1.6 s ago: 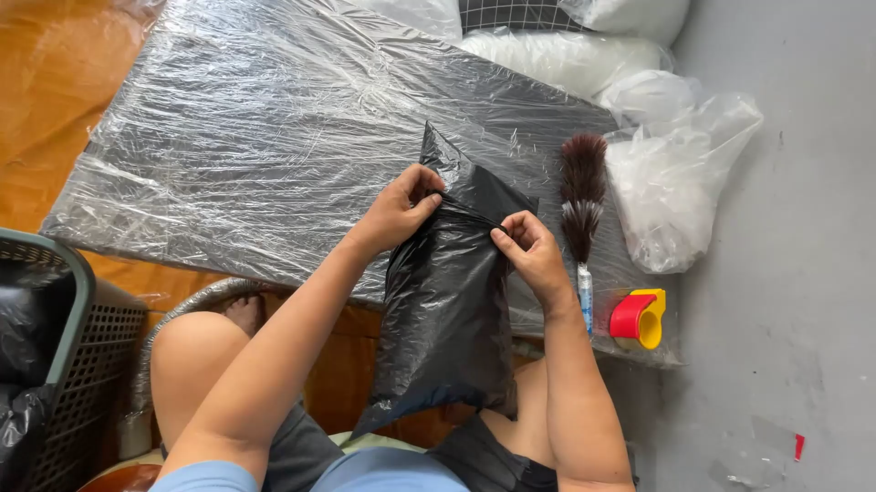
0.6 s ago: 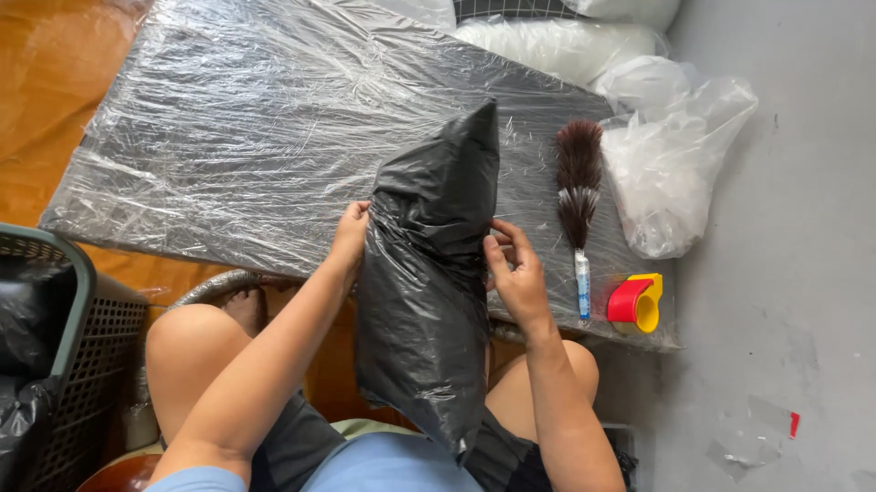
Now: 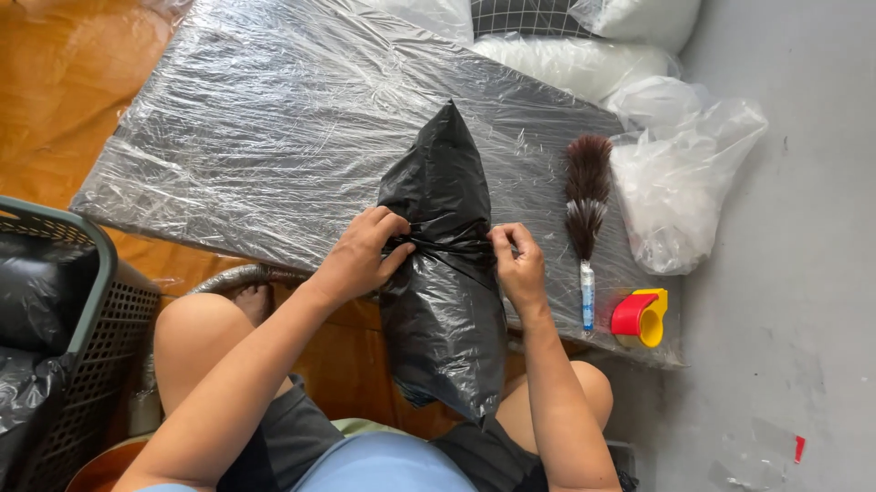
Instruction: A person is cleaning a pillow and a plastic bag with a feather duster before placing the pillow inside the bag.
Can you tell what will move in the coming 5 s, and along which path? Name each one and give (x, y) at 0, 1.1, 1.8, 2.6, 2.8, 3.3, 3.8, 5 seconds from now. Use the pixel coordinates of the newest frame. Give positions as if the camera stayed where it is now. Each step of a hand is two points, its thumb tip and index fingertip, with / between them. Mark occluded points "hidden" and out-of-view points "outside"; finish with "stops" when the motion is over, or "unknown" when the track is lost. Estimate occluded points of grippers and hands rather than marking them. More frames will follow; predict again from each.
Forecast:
pillow wrapped in black plastic bag: (442, 271) (447, 270) (431, 269) (384, 280) (379, 282) (363, 281) (357, 287) (406, 311)
left hand: (414, 249)/(406, 234) (423, 255)/(422, 228) (394, 219)/(397, 216) (380, 201)/(377, 200) (372, 199)/(366, 195) (356, 207)/(346, 200) (362, 218)/(363, 215) (432, 232)/(419, 228)
right hand: (498, 226)/(493, 236) (486, 239)/(495, 241) (465, 217)/(479, 219) (412, 222)/(414, 213) (431, 232)/(437, 237) (429, 234)/(434, 243) (423, 250)/(433, 244) (437, 228)/(461, 241)

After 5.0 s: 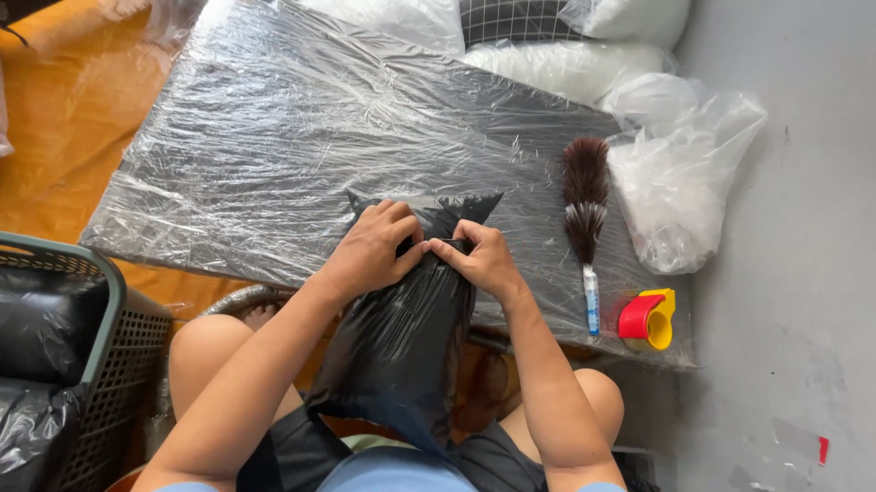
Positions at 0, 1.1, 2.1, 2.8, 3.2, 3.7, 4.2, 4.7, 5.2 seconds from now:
pillow wrapped in black plastic bag: (405, 325) (428, 313) (425, 245) (412, 204) (420, 198) (413, 195) (409, 207) (411, 204) (422, 202)
brown feather duster with blue handle: (586, 227) (586, 227) (586, 227) (586, 227) (585, 228) (543, 194) (491, 209) (531, 207) (582, 183)
left hand: (427, 246)/(414, 243) (433, 244)/(408, 234) (365, 183)/(336, 207) (363, 167)/(342, 196) (375, 167)/(357, 190) (369, 155)/(354, 180) (369, 156)/(355, 179) (371, 156)/(355, 179) (378, 189)/(348, 192)
right hand: (432, 242)/(457, 252) (465, 215)/(469, 231) (410, 153)/(432, 147) (505, 209)/(523, 195) (576, 274)/(610, 271) (533, 276)/(542, 266) (534, 284)/(523, 279) (518, 282)/(511, 280) (548, 236)/(555, 242)

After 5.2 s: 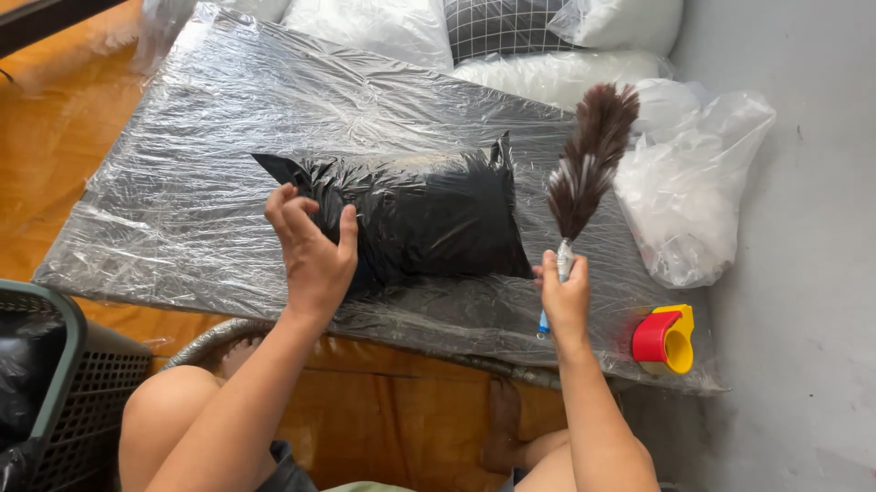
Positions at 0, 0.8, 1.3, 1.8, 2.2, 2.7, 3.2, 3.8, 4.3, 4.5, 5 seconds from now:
pillow wrapped in black plastic bag: (404, 221) (409, 205) (411, 180) (402, 178) (410, 181) (437, 218) (437, 215) (433, 211) (433, 210) (431, 207) (432, 202)
brown feather duster with blue handle: (579, 194) (555, 164) (423, 220) (534, 180) (580, 143) (641, 135) (640, 135) (632, 128) (634, 127) (603, 135) (498, 200)
left hand: (351, 208)/(316, 213) (383, 249)/(362, 262) (360, 189)/(342, 207) (359, 191)/(344, 209) (355, 191)/(341, 208) (390, 213)/(363, 230) (409, 236)/(397, 255) (373, 229)/(353, 209) (371, 209)/(343, 224) (361, 193)/(340, 207) (367, 176)/(345, 192)
right hand: (546, 253)/(553, 260) (527, 234)/(531, 243) (444, 312)/(448, 300) (512, 257)/(518, 267) (523, 219)/(542, 226) (562, 213)/(574, 234) (559, 209)/(570, 231) (557, 203)/(566, 225) (562, 209)/(566, 230) (566, 218)/(568, 215) (494, 276)/(482, 292)

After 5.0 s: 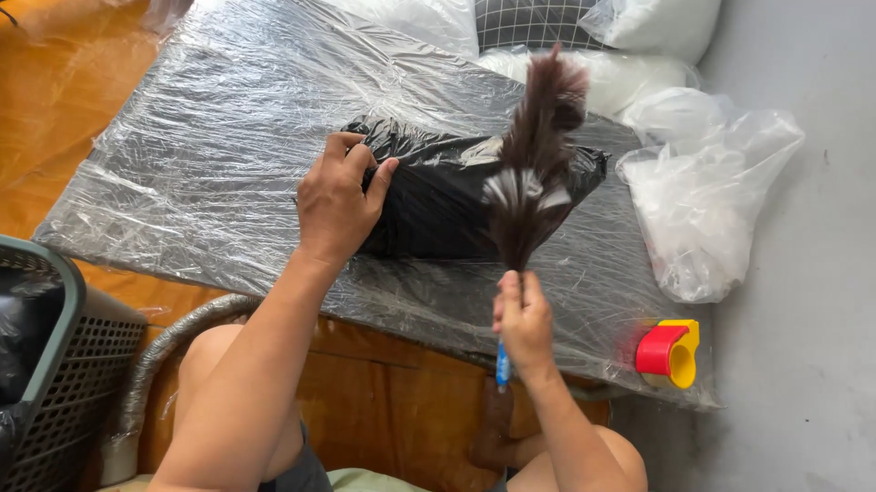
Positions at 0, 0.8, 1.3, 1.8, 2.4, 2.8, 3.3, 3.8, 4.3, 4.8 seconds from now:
pillow wrapped in black plastic bag: (458, 194) (465, 211) (463, 211) (458, 197) (454, 185) (457, 188) (457, 183) (452, 171) (434, 174) (423, 172)
brown feather duster with blue handle: (527, 198) (648, 156) (634, 161) (649, 167) (420, 250) (627, 180) (614, 170) (565, 200) (415, 250) (576, 208)
left hand: (394, 161)/(369, 175) (395, 157)/(365, 173) (429, 244)/(398, 265) (417, 203)/(398, 211) (394, 178)/(379, 158) (410, 194)/(389, 173) (398, 232)/(385, 233) (390, 194)/(384, 203) (352, 182)/(339, 151) (341, 163)/(336, 179)
right hand: (512, 275)/(498, 290) (576, 215)/(584, 227) (559, 211)/(575, 230) (592, 227)/(573, 248) (446, 317)/(442, 343) (554, 233)/(574, 233) (546, 224)/(560, 242) (523, 259)/(511, 288) (468, 304)/(464, 318) (553, 267)/(534, 278)

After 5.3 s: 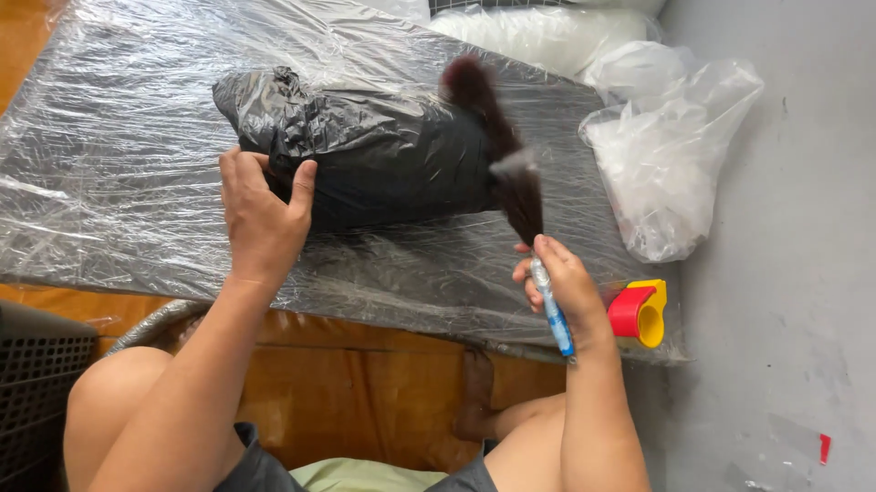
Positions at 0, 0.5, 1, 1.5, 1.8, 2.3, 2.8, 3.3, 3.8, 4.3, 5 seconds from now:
pillow wrapped in black plastic bag: (363, 153) (366, 153) (362, 156) (380, 178) (376, 163) (372, 159) (375, 150) (372, 149) (351, 185) stops
brown feather duster with blue handle: (515, 175) (570, 161) (537, 120) (578, 106) (364, 227) (492, 189) (552, 148) (521, 118) (526, 113) (507, 190) (427, 220)
left hand: (305, 162)/(273, 175) (293, 160)/(244, 147) (327, 223)/(261, 210) (326, 177)/(261, 178) (305, 138)/(254, 142) (299, 117)/(246, 130) (305, 136)/(225, 118) (337, 211)/(243, 178) (286, 140)/(228, 140) stops
right hand: (538, 237)/(520, 248) (532, 213)/(538, 228) (484, 182)/(502, 197) (534, 186)/(530, 176) (402, 298)/(406, 325) (484, 253)/(469, 277) (509, 198)/(505, 210) (478, 172)/(480, 181) (500, 198)/(488, 215) (525, 248)/(517, 243) (451, 285)/(444, 276)

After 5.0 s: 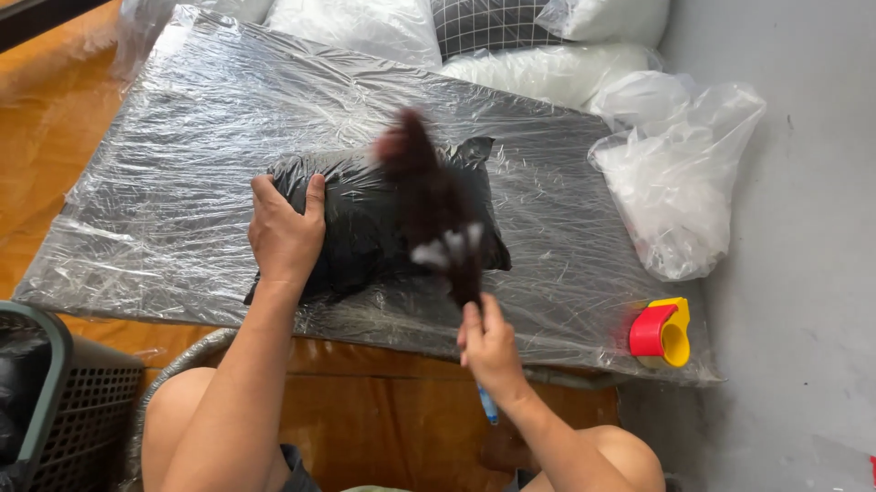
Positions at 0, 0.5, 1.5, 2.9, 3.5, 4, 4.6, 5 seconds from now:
pillow wrapped in black plastic bag: (376, 219) (380, 217) (387, 192) (383, 189) (387, 176) (389, 160) (388, 174) (384, 176)
brown feather duster with blue handle: (448, 246) (396, 276) (433, 233) (425, 239) (400, 237) (410, 245) (531, 195) (527, 216)
left hand: (317, 176)/(273, 180) (317, 175)/(235, 166) (345, 208)/(274, 187) (346, 194)/(275, 181) (289, 174)/(258, 186) (356, 207)/(277, 169) (331, 186)/(262, 175) (321, 177)/(255, 171)
right hand: (471, 307)/(465, 298) (427, 334)/(424, 328) (471, 306)/(472, 285) (480, 303)/(474, 275) (456, 313)/(451, 279) (435, 337)/(446, 290) (512, 279)/(523, 250) (505, 287)/(504, 272)

